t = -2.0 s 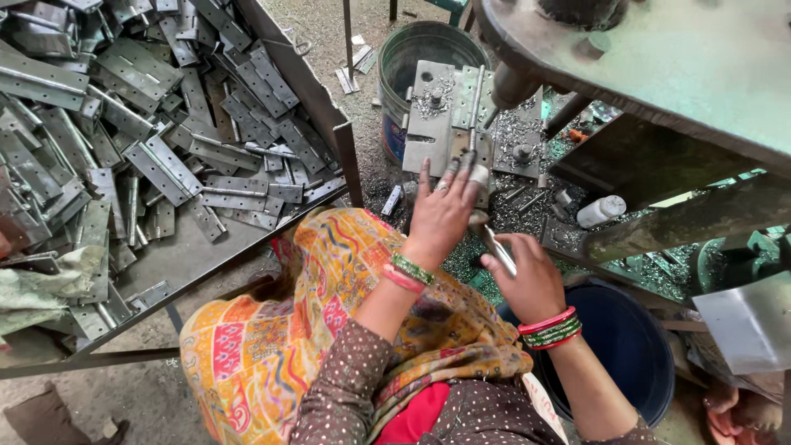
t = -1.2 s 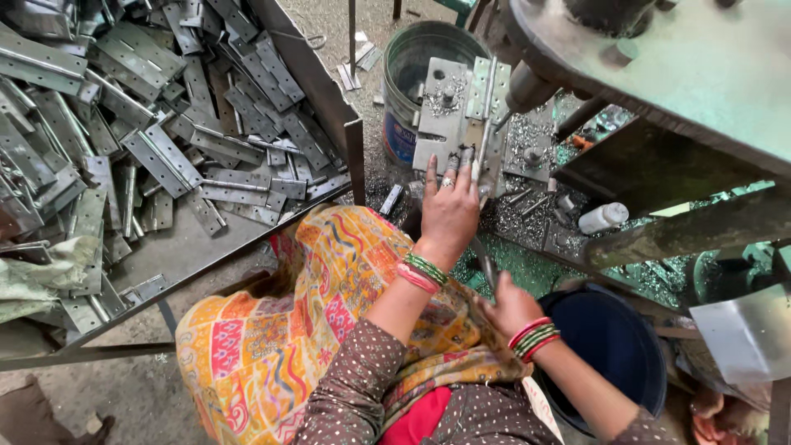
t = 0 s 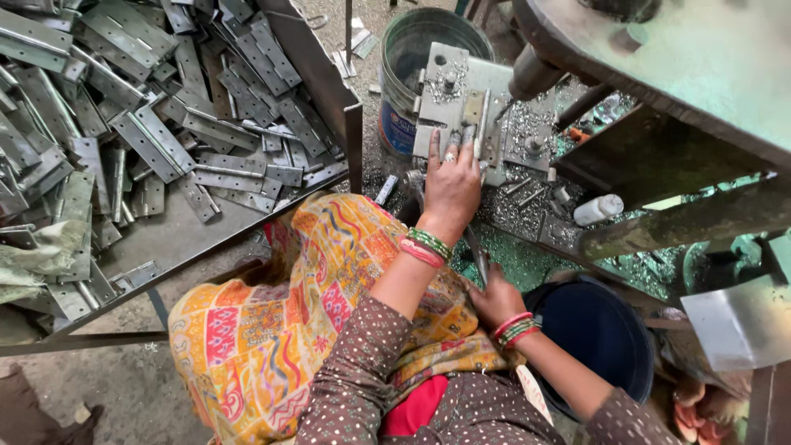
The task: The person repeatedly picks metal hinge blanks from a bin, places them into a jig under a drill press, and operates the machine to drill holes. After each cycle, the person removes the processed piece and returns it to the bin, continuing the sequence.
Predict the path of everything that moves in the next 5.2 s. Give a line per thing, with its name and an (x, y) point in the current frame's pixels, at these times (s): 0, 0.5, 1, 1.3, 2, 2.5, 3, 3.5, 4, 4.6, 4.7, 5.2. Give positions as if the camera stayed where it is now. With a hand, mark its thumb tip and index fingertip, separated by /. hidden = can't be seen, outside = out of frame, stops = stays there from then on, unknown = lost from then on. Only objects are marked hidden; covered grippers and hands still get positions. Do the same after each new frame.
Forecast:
steel butt hinge: (482, 124) (491, 109) (489, 93) (491, 86) (483, 134) (514, 154) (460, 136) (485, 143) (481, 124) (486, 113) (488, 106) (490, 93)
curved steel drill feed lever: (476, 248) (474, 252) (479, 245) (485, 230) (491, 229) (496, 235) (496, 235) (485, 249) (487, 229) stops
left hand: (476, 167)/(470, 148) (481, 154)/(476, 136) (477, 130)/(474, 121) (477, 120)/(473, 117) (488, 180)/(478, 170) (510, 178)/(504, 170) (446, 158)/(442, 133) (479, 171)/(471, 154) (479, 157)/(472, 138) (479, 155)/(476, 140) (480, 148)/(476, 131) (477, 139)/(476, 132)
right hand: (471, 281)/(491, 271) (468, 287)/(483, 280) (470, 278)/(496, 274) (477, 269)/(507, 261) (502, 240)/(518, 221) (523, 237)/(539, 223) (520, 235)/(529, 224) (480, 270)/(506, 245) (481, 263)/(507, 254) stops

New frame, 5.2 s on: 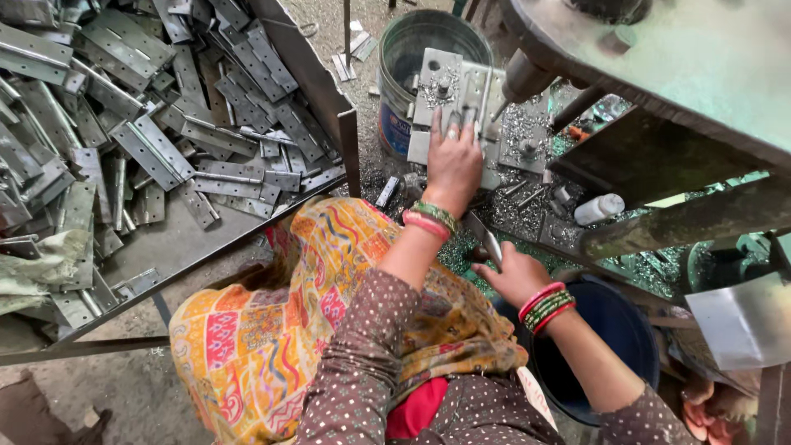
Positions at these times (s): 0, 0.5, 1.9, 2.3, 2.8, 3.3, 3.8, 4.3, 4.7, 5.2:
steel butt hinge: (483, 101) (481, 100) (477, 102) (477, 102) (477, 102) (477, 102) (477, 102) (477, 102) (470, 82) (463, 87)
steel butt hinge: (152, 152) (152, 152) (152, 152) (152, 152) (152, 152) (166, 160) (223, 169) (462, 166) (465, 150) (458, 153)
curved steel drill feed lever: (482, 234) (479, 242) (454, 245) (458, 234) (469, 227) (477, 221) (454, 218) (472, 227) (474, 230) (460, 259)
left hand: (470, 149)/(469, 141) (473, 142)/(469, 128) (397, 236)/(387, 220) (294, 209)/(274, 196) (189, 186)/(146, 182) (176, 181)/(152, 176) (212, 190)/(192, 170) (443, 185)/(430, 169) (459, 189)/(455, 166) (457, 188)/(450, 169)
right hand: (478, 273)/(504, 264) (476, 278)/(503, 264) (500, 267)/(501, 261) (508, 256)/(507, 254) unknown

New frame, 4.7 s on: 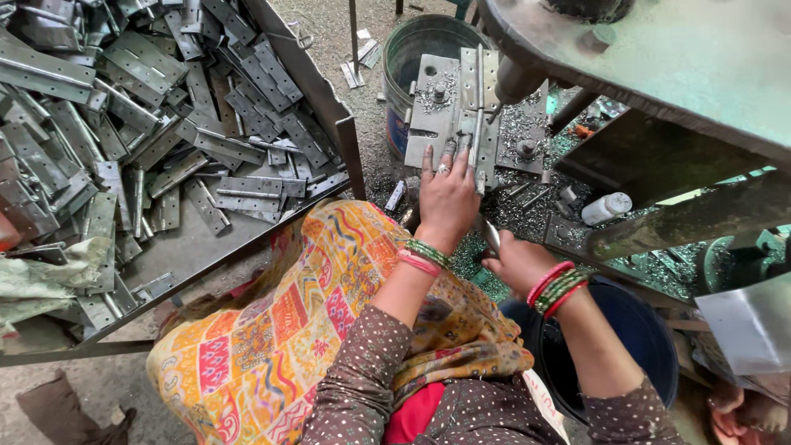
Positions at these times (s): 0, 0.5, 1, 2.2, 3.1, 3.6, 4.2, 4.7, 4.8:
steel butt hinge: (476, 148) (471, 152) (476, 156) (476, 133) (485, 115) (483, 102) (486, 102) (480, 186) (486, 189)
curved steel drill feed lever: (487, 230) (474, 260) (471, 267) (474, 258) (482, 247) (473, 255) (476, 250) (488, 242) (488, 242)
left hand: (470, 188)/(466, 165) (469, 188)/(461, 169) (462, 188)/(459, 172) (465, 173)/(461, 156) (472, 155)/(469, 146) (472, 140)/(465, 132) (471, 139)/(465, 126) (472, 218)/(472, 199) (481, 209)/(478, 194)
right hand: (487, 263)/(507, 248) (469, 289)/(490, 265) (468, 289)/(484, 281) (471, 285)/(491, 277) (474, 279)/(501, 269) (469, 290)/(490, 280) (471, 281)/(493, 272) (516, 241)/(527, 227) (521, 242)/(532, 227)

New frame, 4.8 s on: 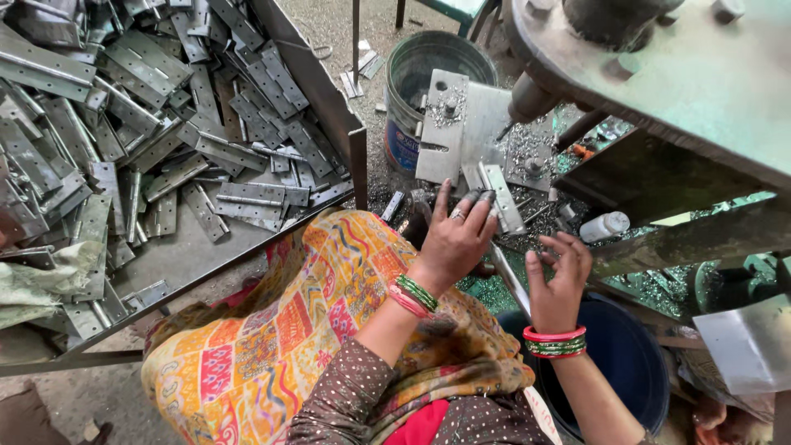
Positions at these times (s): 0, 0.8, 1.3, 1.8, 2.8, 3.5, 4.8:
steel butt hinge: (493, 198) (466, 175) (485, 165) (482, 165) (485, 143) (489, 129) (498, 105)
curved steel drill feed lever: (496, 255) (496, 255) (486, 271) (485, 258) (484, 266) (496, 247) (505, 248)
left hand: (493, 219)/(491, 205) (489, 201)/(459, 171) (478, 188)/(473, 169) (477, 188)/(472, 168) (480, 186)/(472, 167) (483, 178)/(476, 162) (485, 157)/(483, 153)
right hand: (531, 252)/(542, 238) (532, 253)/(539, 243) (490, 279)/(506, 267) (478, 287)/(503, 278) (477, 294)/(500, 281) (487, 283)/(514, 271) (497, 290)/(527, 274)

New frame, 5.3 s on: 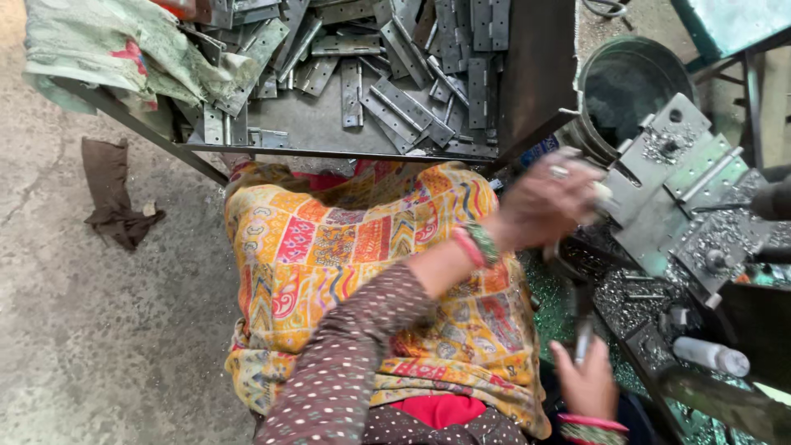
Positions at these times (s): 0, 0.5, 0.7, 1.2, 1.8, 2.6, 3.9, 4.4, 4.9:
steel butt hinge: (395, 111) (417, 104) (411, 98) (396, 64) (649, 171) (692, 222) (706, 205) (707, 200) (724, 186)
curved steel drill feed lever: (582, 297) (595, 278) (599, 279) (592, 269) (632, 287) (580, 306) (576, 305) (579, 303) (595, 296)
left hand: (588, 202)/(590, 190) (400, 91)/(415, 80) (397, 83)/(406, 79) (385, 75)/(384, 47) (621, 199)/(618, 163) (666, 240)/(677, 212) (657, 237)/(661, 216) (655, 237)/(663, 214) (677, 221)/(684, 199)
right hand: (562, 345)/(589, 338) (616, 334)/(630, 328) (620, 341)/(635, 338) (614, 328)/(628, 324) (608, 323)/(634, 318) (553, 329)/(573, 327) (549, 327)/(572, 326) (552, 321)/(573, 328) (564, 323)/(591, 330)

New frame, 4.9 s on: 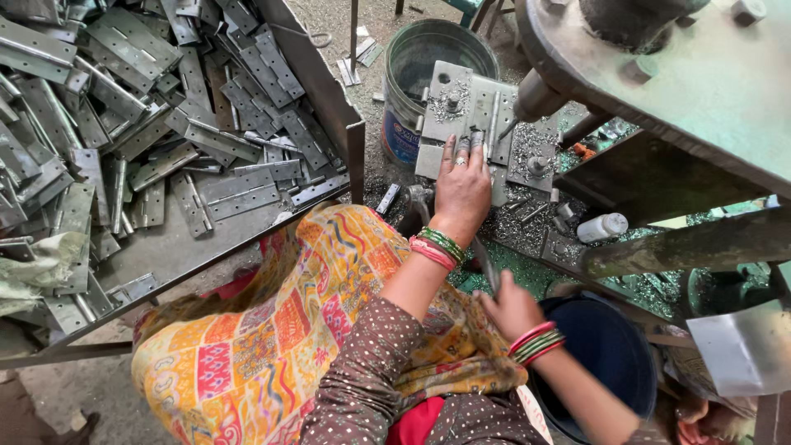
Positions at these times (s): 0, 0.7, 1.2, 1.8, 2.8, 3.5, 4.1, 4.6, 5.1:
steel butt hinge: (492, 126) (493, 109) (490, 111) (485, 129) (475, 122) (488, 166) (485, 161) (483, 138) (488, 124)
curved steel drill feed lever: (482, 257) (477, 269) (484, 251) (487, 252) (497, 252) (497, 252) (478, 274) (475, 272) (484, 254)
left hand: (482, 170)/(477, 150) (484, 153)/(475, 142) (482, 152)/(471, 140) (480, 178)/(472, 168) (487, 156)/(482, 149) (479, 198)/(474, 177) (473, 197)/(470, 176) (477, 177)/(469, 155) (483, 165)/(479, 145)
right hand: (480, 292)/(504, 283) (473, 297)/(494, 288) (480, 287)/(507, 281) (499, 268)/(516, 247) (542, 259)/(548, 248) (531, 258)/(534, 250) (472, 299)/(492, 281) (471, 300)/(487, 289) (478, 289)/(503, 278)

